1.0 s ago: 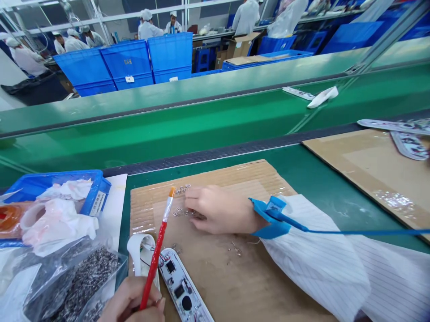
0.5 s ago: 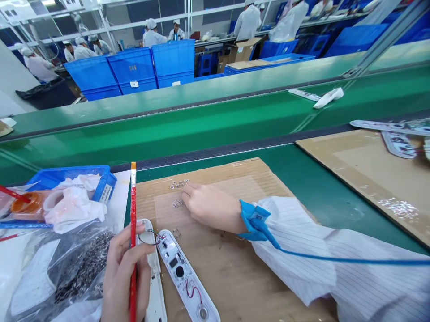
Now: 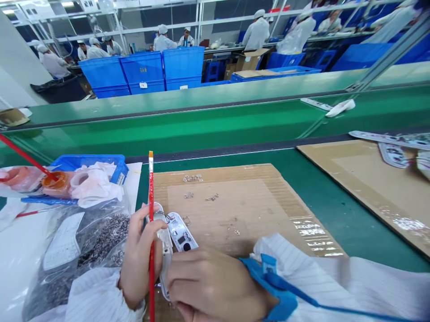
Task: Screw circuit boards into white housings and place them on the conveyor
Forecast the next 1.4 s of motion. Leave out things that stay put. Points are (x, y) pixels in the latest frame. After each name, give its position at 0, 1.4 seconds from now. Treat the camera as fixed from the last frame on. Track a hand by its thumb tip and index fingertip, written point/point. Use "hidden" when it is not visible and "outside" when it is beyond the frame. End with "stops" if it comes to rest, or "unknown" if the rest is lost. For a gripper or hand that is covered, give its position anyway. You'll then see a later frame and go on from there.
right hand: (176, 290)/(180, 296) (165, 288)/(171, 299)

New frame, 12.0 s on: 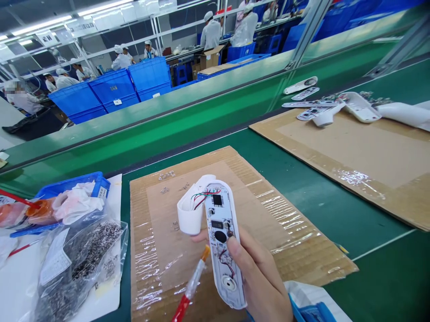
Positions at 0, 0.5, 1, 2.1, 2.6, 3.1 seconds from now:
red-handled brush: hidden hidden (76, 287) (109, 213) (125, 207) (137, 204)
white plastic housing: (193, 207) (156, 253) (118, 301) (72, 282) (89, 270) (104, 263)
white oval panel with circuit board: (224, 243) hidden hidden hidden (100, 297) (106, 292)

